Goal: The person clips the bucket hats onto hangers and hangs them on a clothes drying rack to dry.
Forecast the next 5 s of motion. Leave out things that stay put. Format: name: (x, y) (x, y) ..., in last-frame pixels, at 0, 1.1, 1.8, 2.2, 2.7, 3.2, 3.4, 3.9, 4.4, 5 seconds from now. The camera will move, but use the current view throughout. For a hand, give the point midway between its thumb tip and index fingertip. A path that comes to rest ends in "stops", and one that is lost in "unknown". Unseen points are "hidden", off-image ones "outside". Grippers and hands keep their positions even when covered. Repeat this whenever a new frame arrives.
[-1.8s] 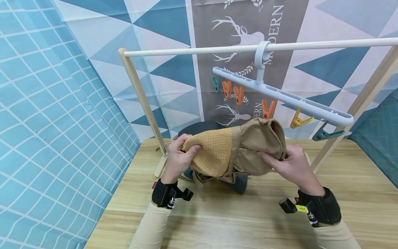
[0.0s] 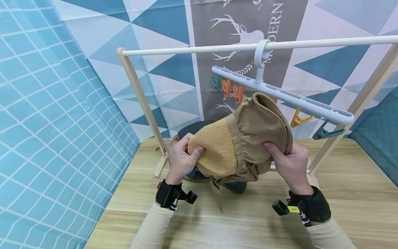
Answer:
tan bucket hat with woven crown: (241, 140) (237, 152) (237, 154) (229, 145) (224, 141) (226, 143) (228, 148) (226, 152) (224, 146) (227, 146)
left hand: (198, 146) (211, 144) (209, 149) (197, 143) (191, 140) (194, 141) (196, 143) (193, 141) (191, 139) (195, 141)
right hand: (268, 150) (254, 150) (254, 148) (265, 135) (256, 137) (257, 138) (262, 139) (260, 146) (254, 142) (259, 140)

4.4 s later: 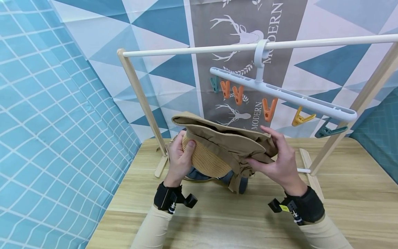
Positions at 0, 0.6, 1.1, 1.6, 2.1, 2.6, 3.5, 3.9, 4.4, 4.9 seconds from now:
tan bucket hat with woven crown: (224, 147) (227, 146) (224, 144) (219, 141) (223, 144) (220, 142) (216, 138) (214, 138) (226, 148) (232, 149)
left hand: (191, 140) (195, 142) (193, 139) (188, 139) (192, 140) (190, 138) (186, 137) (183, 135) (194, 142) (199, 139)
right hand: (254, 142) (259, 140) (259, 139) (255, 144) (256, 144) (257, 148) (257, 141) (258, 137) (261, 148) (270, 147)

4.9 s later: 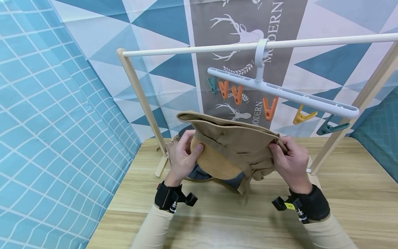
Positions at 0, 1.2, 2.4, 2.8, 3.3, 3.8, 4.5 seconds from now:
tan bucket hat with woven crown: (233, 148) (226, 161) (218, 152) (222, 151) (234, 147) (234, 158) (229, 153)
left hand: (199, 138) (205, 145) (184, 136) (186, 134) (177, 130) (203, 151) (193, 143)
right hand: (270, 147) (257, 152) (258, 141) (264, 139) (274, 134) (265, 149) (273, 135)

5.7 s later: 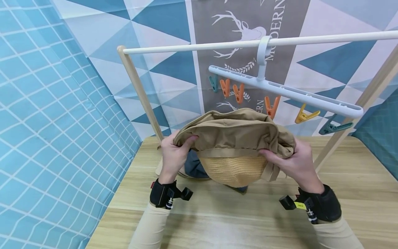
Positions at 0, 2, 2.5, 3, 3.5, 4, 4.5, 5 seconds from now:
tan bucket hat with woven crown: (233, 145) (241, 161) (243, 160) (244, 158) (242, 165) (241, 160) (242, 155) (239, 151)
left hand: (192, 136) (206, 163) (178, 174) (205, 164) (203, 161) (197, 154) (196, 152) (197, 149)
right hand: (262, 142) (274, 149) (275, 148) (278, 146) (274, 141) (275, 142) (277, 138) (288, 142)

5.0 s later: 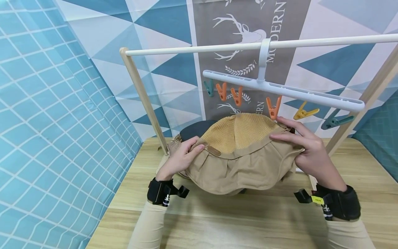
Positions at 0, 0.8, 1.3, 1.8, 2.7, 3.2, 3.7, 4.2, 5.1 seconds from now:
tan bucket hat with woven crown: (239, 152) (238, 149) (222, 155) (229, 155) (237, 161) (242, 160) (243, 159) (245, 158) (249, 151)
left hand: (198, 150) (197, 146) (200, 150) (203, 151) (205, 150) (206, 151) (205, 144) (216, 142) (214, 138)
right hand: (288, 143) (292, 137) (289, 126) (278, 125) (261, 135) (267, 141) (272, 142) (270, 143) (275, 137)

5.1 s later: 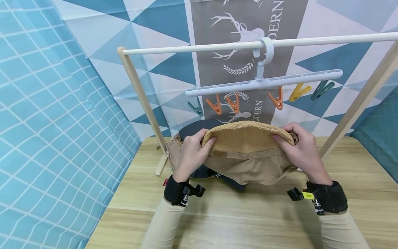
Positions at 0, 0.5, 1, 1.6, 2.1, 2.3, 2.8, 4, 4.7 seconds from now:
tan bucket hat with woven crown: (248, 150) (244, 150) (238, 156) (239, 159) stops
light blue hanger with colored clips: (260, 84) (260, 84) (260, 84) (260, 84) (259, 84) (259, 84) (249, 85) (234, 84) (236, 85)
right hand: (273, 136) (268, 139) (294, 126) (338, 95) (340, 82) (338, 83) (325, 87) (290, 116) (286, 127)

